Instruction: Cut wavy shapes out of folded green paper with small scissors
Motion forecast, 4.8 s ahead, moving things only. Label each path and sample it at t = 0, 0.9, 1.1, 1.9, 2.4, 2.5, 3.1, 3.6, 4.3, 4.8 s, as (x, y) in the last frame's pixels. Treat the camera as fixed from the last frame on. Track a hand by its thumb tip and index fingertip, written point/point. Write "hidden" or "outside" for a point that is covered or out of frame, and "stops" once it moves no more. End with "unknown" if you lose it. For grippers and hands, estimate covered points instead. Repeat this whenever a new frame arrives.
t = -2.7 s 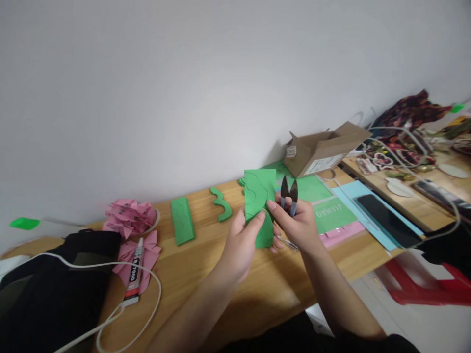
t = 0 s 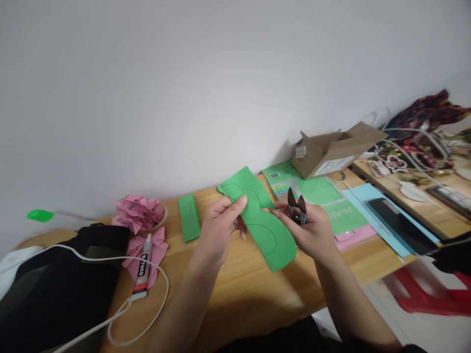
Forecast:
folded green paper with wavy outlines: (255, 215) (237, 217) (236, 217) (241, 220) (241, 219) (242, 219) (245, 219) (245, 220) stops
small scissors with blue handles: (297, 210) (290, 222) (272, 218) (260, 213) (255, 210) (255, 209) hidden hidden hidden (250, 213)
left hand: (251, 196)/(245, 212) (227, 194)/(231, 209) (224, 196)/(229, 211) (228, 201)/(230, 218) (229, 198)/(230, 218) (229, 198)/(229, 219) (229, 200)/(224, 228) (229, 203)/(224, 233) stops
right hand: (272, 210)/(270, 213) (269, 222)/(268, 211) (268, 234)/(248, 225) (262, 230)/(242, 230) (260, 229)/(245, 233) (260, 229)/(246, 232) unknown

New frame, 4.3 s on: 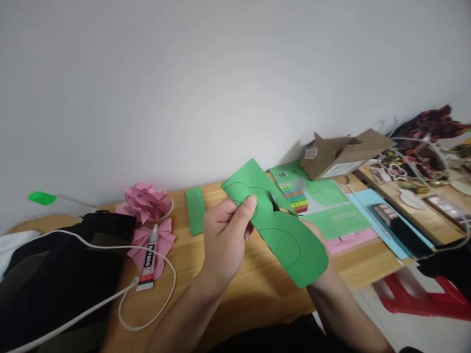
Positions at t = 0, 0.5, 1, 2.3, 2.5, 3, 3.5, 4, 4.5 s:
folded green paper with wavy outlines: (269, 217) (269, 218) (270, 219) (263, 212) (248, 202) (265, 222) (266, 222) (259, 216) (269, 223)
small scissors with blue handles: hidden (276, 208) (278, 208) (279, 206) (319, 219) (297, 204) (295, 203) (299, 221) (286, 210)
left hand: (254, 197)/(243, 228) (252, 198)/(244, 226) (253, 200)/(244, 232) (248, 193)/(238, 221) (239, 184)/(233, 208) (263, 199)/(246, 221) (263, 201)/(252, 219) (254, 194)/(256, 208) (261, 202)/(259, 218)

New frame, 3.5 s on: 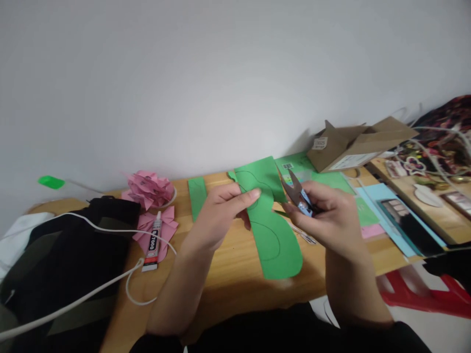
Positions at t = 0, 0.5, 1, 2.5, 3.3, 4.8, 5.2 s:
folded green paper with wavy outlines: (266, 213) (259, 206) (270, 214) (269, 217) (271, 219) (303, 233) (321, 240)
small scissors with blue handles: (298, 194) (301, 213) (288, 201) (283, 199) (285, 198) (335, 218) (354, 222)
left hand: (264, 191)/(251, 209) (255, 183)/(256, 198) (262, 192)/(259, 209) (260, 193)/(245, 220) (262, 194)/(245, 220) (299, 180)/(306, 207) (322, 181)/(316, 211)
right hand: (285, 205)/(295, 214) (307, 218)/(296, 233) (290, 201)/(291, 235) (286, 199)/(299, 238) (286, 199)/(298, 240) (338, 184)/(334, 250) (372, 195)/(350, 256)

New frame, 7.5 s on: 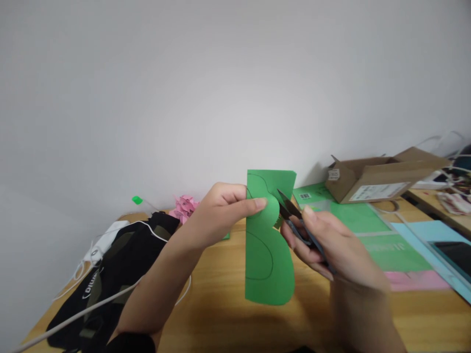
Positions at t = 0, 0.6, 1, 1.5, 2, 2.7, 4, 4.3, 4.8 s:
folded green paper with wavy outlines: (266, 232) (264, 238) (266, 244) (266, 246) (264, 249) (262, 248) (267, 221) (269, 222) (274, 226)
small scissors with blue handles: (299, 223) (295, 224) (298, 227) (299, 229) (301, 230) (290, 205) (293, 193) (292, 192) (297, 193)
left hand: (274, 200)/(263, 220) (272, 203)/(268, 221) (275, 209)/(273, 224) (276, 211)/(271, 226) (278, 213)/(276, 226) (264, 221)/(271, 228) (288, 230)/(291, 239) (291, 230)/(292, 243) (292, 233)/(295, 250)
right hand: (298, 206)/(290, 250) (294, 209)/(306, 254) (299, 211)/(324, 260) (299, 213)/(327, 263) (303, 215)/(333, 267) (274, 217)/(281, 220) (275, 198)/(285, 206) (274, 197)/(289, 208) (279, 199)/(298, 213)

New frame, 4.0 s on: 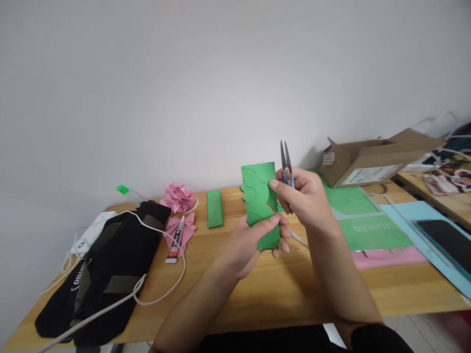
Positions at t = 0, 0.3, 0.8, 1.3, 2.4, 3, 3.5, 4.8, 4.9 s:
folded green paper with wavy outlines: (261, 206) (263, 207) (268, 211) (267, 210) (269, 209) (269, 209) (269, 209) (268, 218) (268, 217)
small scissors with blue handles: (288, 176) (287, 175) (292, 175) (294, 177) (301, 178) (301, 178) (303, 179) (292, 179) (292, 180)
left hand: (282, 214)/(284, 223) (285, 214)/(286, 228) (286, 218)/(289, 234) (286, 217)/(291, 229) (297, 234)/(295, 233) (297, 238)/(299, 236) (294, 235)/(301, 234) (257, 188)/(251, 207) (256, 190)/(250, 209)
right hand: (269, 181)/(279, 190) (268, 180)/(283, 192) (273, 182)/(292, 197) (273, 184)/(297, 201) (276, 187)/(299, 205) (276, 186)/(300, 206) (278, 187)/(299, 207) (270, 187)/(290, 205) (269, 188)/(291, 207)

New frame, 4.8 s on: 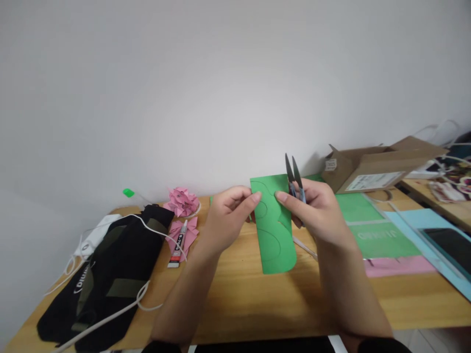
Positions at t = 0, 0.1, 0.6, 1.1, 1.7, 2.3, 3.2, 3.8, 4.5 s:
folded green paper with wavy outlines: (273, 223) (272, 222) (253, 207) (240, 203) (245, 211) (247, 223) (248, 225) (251, 222) (248, 220)
small scissors with blue handles: (296, 185) (296, 186) (280, 178) (265, 204) (267, 207) (267, 207) (263, 206) stops
left hand: (262, 194)/(256, 211) (261, 195)/(255, 214) (243, 190)/(235, 211) (228, 183)/(227, 197) (233, 186)/(231, 204) (241, 194)/(235, 216) (241, 195)/(239, 214) (240, 194)/(239, 215) (237, 189)/(238, 206)
right hand: (274, 192)/(295, 211) (274, 194)/(296, 212) (268, 180)/(276, 194) (263, 194)/(254, 197) (261, 195)/(257, 220) (260, 197)/(277, 224) (259, 195)/(276, 225) (256, 192)/(280, 225) (258, 190)/(261, 218)

